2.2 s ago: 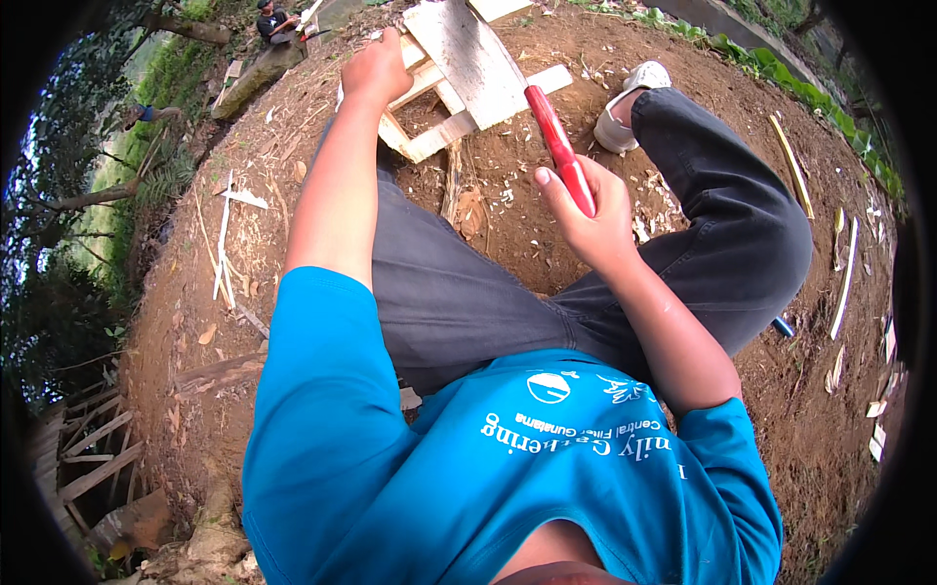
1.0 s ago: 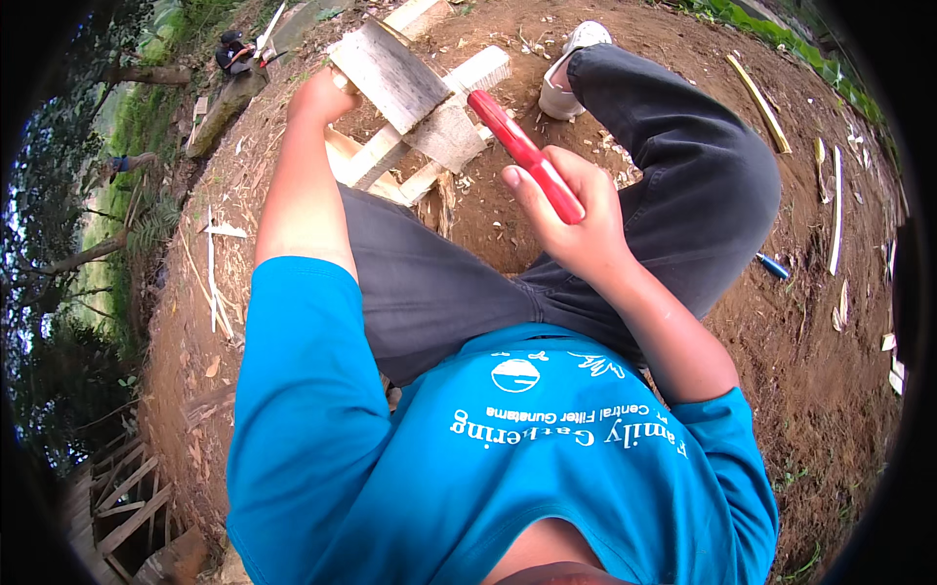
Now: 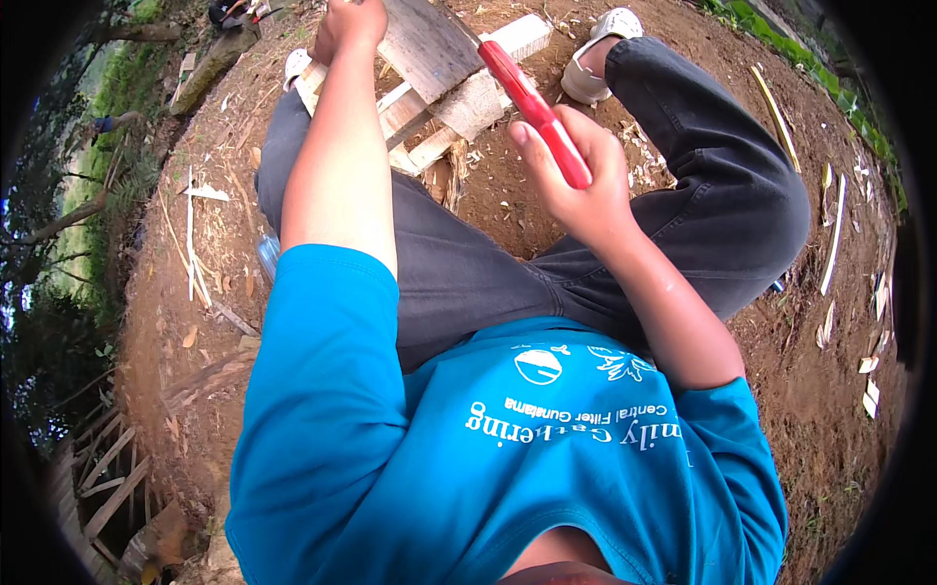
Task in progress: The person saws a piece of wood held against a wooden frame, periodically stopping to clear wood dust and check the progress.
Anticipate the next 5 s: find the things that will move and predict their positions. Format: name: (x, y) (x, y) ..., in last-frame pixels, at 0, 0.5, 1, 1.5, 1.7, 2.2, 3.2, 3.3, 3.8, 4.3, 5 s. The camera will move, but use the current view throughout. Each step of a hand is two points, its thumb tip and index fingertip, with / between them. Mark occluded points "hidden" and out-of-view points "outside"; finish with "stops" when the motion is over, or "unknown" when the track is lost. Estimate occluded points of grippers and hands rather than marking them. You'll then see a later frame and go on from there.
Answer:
red-handled hand saw: (495, 57) (507, 43) (496, 30) (473, 5) (466, 33) (476, 35) (515, 72) (514, 59) (502, 50) (492, 30) (487, 24)
left hand: outside/(351, 0) outside outside outside/(342, 7) outside/(334, 13) stops
right hand: (509, 130)/(542, 158) (537, 115)/(558, 145) (516, 97)/(545, 125) (486, 71)/(515, 97) (479, 100)/(513, 123) (490, 97)/(521, 124) (523, 134)/(544, 161) (523, 121)/(541, 147) (522, 110)/(538, 133) (515, 100)/(536, 122) (503, 83)/(526, 105)

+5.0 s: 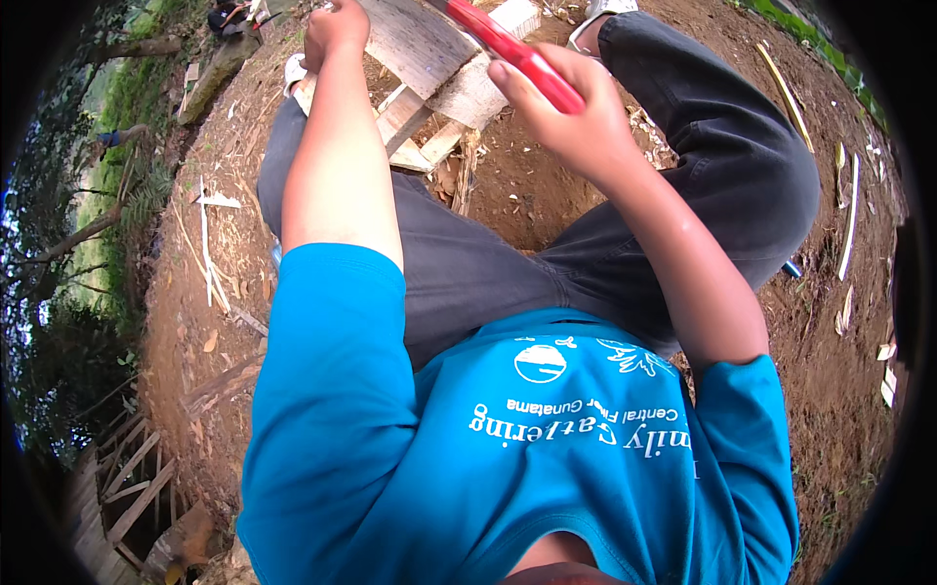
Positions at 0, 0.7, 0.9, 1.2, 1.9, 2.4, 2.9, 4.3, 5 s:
red-handled hand saw: (468, 18) (525, 65) (498, 35) (567, 95) (465, 19) (498, 28) (450, 30) (481, 25) (475, 25)
wooden frame with flat boards: (414, 78) (413, 86) (408, 78) (413, 88) (426, 72) (438, 79) (443, 82) (450, 73) (442, 76)
left hand: outside/(323, 16) outside/(324, 19) outside/(318, 17) outside/(326, 18) (340, 7)/(311, 30) (360, 5)/(346, 24) outside outside outside
right hand: (491, 77)/(519, 98) (548, 130)/(561, 142) (481, 60)/(496, 70) (584, 160)/(591, 170) (502, 45)/(500, 53) (535, 79)/(553, 96) (458, 123)/(505, 98) (501, 88)/(539, 102) (491, 86)/(517, 91)

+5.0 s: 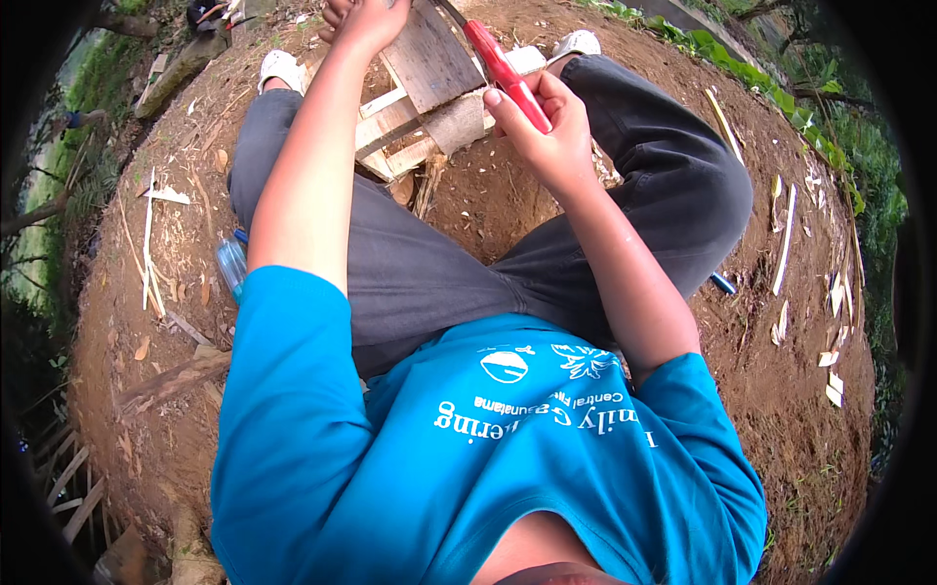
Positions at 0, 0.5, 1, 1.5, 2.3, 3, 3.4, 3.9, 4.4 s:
red-handled hand saw: (480, 39) (565, 17) (583, 82) (514, 93) (512, 119) (548, 110) (544, 117) (524, 149) (523, 163)
wooden frame with flat boards: (420, 88) (409, 78) (382, 58) (362, 61) stops
left hand: outside (461, 107)/(398, 35) (409, 61)/(368, 7) (397, 65)/(346, 11) (375, 14)/(326, 20) (379, 15)/(322, 17) (380, 10)/(328, 17) (373, 15)/(316, 20) (372, 16)/(313, 17)
right hand: (483, 93)/(501, 103) outside (609, 136)/(597, 160) (527, 163)/(536, 193) (520, 188)/(536, 220) (555, 196)/(569, 198) (558, 198)/(576, 220) (528, 236)/(553, 255) (526, 253)/(550, 272)

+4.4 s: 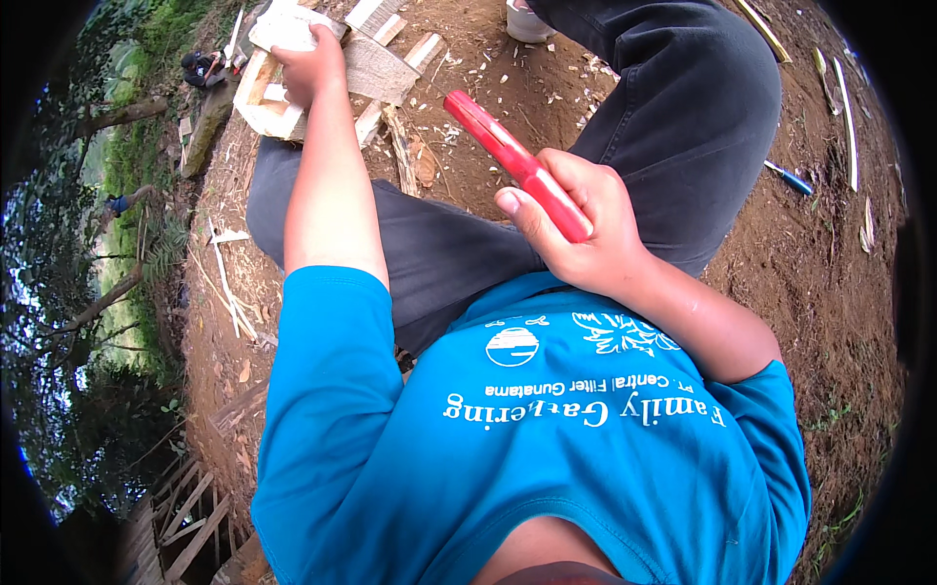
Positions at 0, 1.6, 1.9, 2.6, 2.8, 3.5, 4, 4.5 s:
red-handled hand saw: (463, 108) (478, 104) (470, 112) (477, 119) (481, 116) (453, 94) (442, 78) (490, 96)
right hand: (499, 202)/(542, 215) (519, 176)/(549, 173) (508, 188)/(544, 178) (509, 199)/(541, 179) (516, 200)/(548, 183) (493, 160)/(522, 146) (484, 141)/(515, 128) (516, 162)/(547, 152)

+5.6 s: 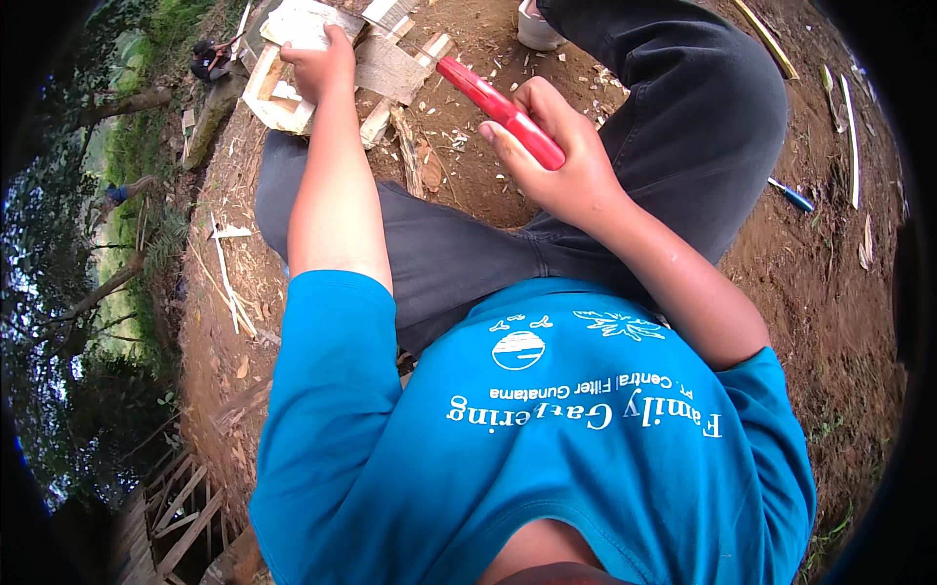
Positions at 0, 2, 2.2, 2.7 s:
red-handled hand saw: (454, 73) (395, 77) (409, 71) (380, 36)
wooden frame with flat boards: (344, 60) (309, 61) (309, 60) (303, 73)
left hand: (339, 22)/(291, 48) (353, 63)/(319, 73) (352, 60)/(316, 79) (344, 63)/(310, 84)
right hand: (492, 130)/(530, 125) (425, 139)/(470, 148) (436, 135)/(480, 147) (401, 68)/(440, 85)

